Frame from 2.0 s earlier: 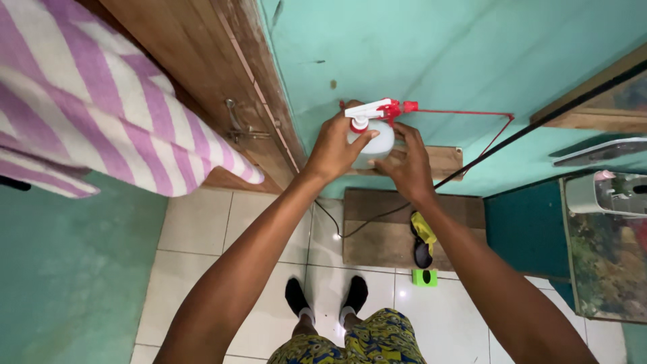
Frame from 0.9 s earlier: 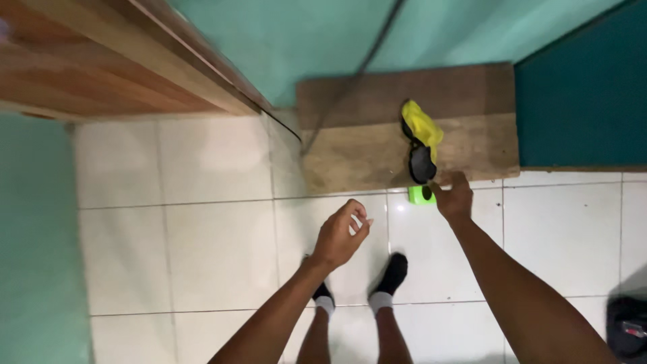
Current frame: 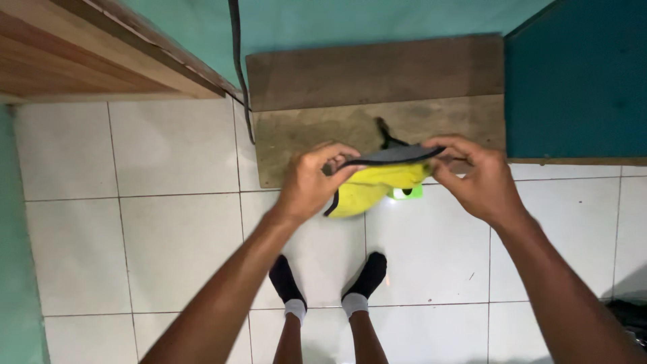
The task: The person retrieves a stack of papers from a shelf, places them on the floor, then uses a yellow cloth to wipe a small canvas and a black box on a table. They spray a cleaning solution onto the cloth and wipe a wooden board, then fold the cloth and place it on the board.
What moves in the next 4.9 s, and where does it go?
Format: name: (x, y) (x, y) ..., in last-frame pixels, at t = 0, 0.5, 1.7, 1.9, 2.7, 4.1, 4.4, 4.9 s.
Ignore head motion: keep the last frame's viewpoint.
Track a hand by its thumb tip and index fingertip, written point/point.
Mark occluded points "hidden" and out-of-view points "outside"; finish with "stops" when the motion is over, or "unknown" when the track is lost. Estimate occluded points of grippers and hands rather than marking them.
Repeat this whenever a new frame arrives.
yellow and gray cloth: (376, 178) (440, 151) (359, 214) (362, 213) (421, 53) (362, 164) (374, 225) (380, 82)
left hand: (359, 170)/(355, 154) (363, 170)/(349, 137) (286, 208)/(283, 202) (290, 209)/(290, 203) (315, 49)/(310, 37) (299, 181)/(299, 179) (302, 186)/(297, 188) (303, 131)/(302, 122)
right hand: (432, 165)/(426, 144) (467, 129)/(465, 123) (437, 208)/(432, 202) (438, 205)/(429, 196) (538, 38)/(538, 37) (432, 163)/(429, 167) (445, 161)/(437, 173) (471, 113)/(470, 104)

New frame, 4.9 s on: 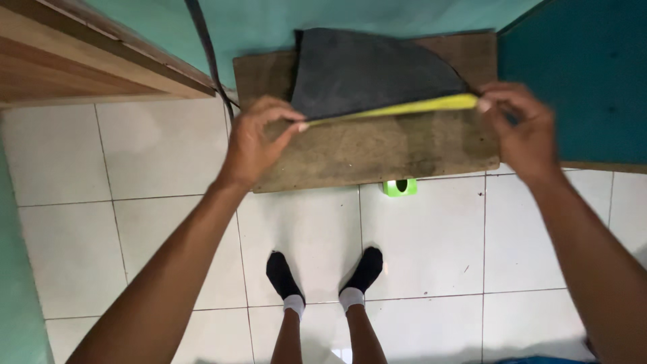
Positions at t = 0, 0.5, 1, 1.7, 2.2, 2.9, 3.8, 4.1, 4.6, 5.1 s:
yellow and gray cloth: (379, 79) (364, 134) (396, 157) (395, 111) (383, 145) (382, 142) (382, 148) (380, 145) (378, 146) (371, 149)
left hand: (303, 129)/(302, 121) (304, 191)/(304, 186) (303, 153)/(303, 143) (327, 69)/(324, 71) (327, 169)/(314, 157) (326, 159)/(306, 144) (317, 160)/(319, 153) (318, 163)/(319, 155) (352, 180)/(382, 158) (361, 190)/(372, 157)
right hand: (482, 111)/(481, 102) (437, 185)/(436, 178) (496, 149)/(497, 141) (488, 71)/(476, 70) (443, 152)/(452, 140) (451, 142)/(461, 120) (446, 158)/(446, 150) (440, 166)/(441, 155) (429, 150)/(442, 133) (405, 145)/(424, 129)

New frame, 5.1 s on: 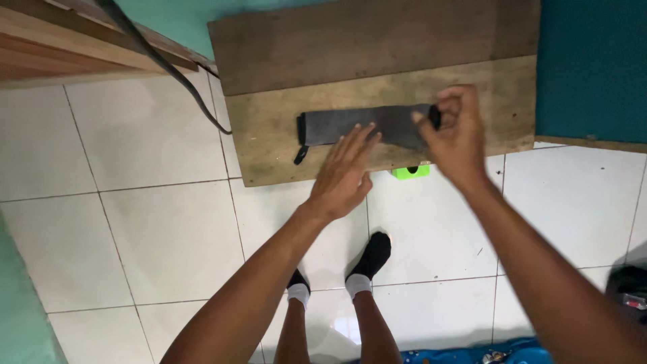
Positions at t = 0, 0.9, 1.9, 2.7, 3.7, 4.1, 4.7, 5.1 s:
yellow and gray cloth: (372, 123) (338, 125) (330, 150) hidden hidden hidden hidden hidden
left hand: (361, 175)/(374, 134) (321, 126)/(306, 121) (324, 188)/(297, 89) unknown
right hand: (416, 117)/(441, 96) (362, 125)/(364, 104) (348, 159)/(361, 123) unknown

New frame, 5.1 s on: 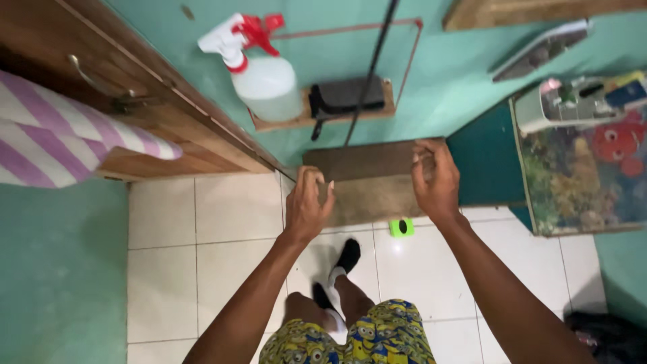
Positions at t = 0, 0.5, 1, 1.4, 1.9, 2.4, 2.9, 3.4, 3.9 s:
green tissue box: (401, 227) (401, 227) (401, 227) (404, 223) (399, 236) (412, 220) (426, 159) (421, 159) (457, 155)
left hand: (331, 185)/(321, 180) (379, 253)/(374, 247) (390, 235)/(382, 222) (399, 220)/(391, 210) (392, 240)/(386, 232) (402, 231)/(389, 216) (421, 170)/(411, 162) (414, 164)/(396, 160) (426, 189)/(433, 202)
right hand: (417, 157)/(420, 143) (438, 238)/(438, 229) (415, 238)/(418, 237) (404, 230)/(403, 232) (402, 241)/(405, 240) (421, 230)/(425, 224) (438, 168)/(439, 166) (437, 163)/(441, 162) (457, 215)/(445, 217)

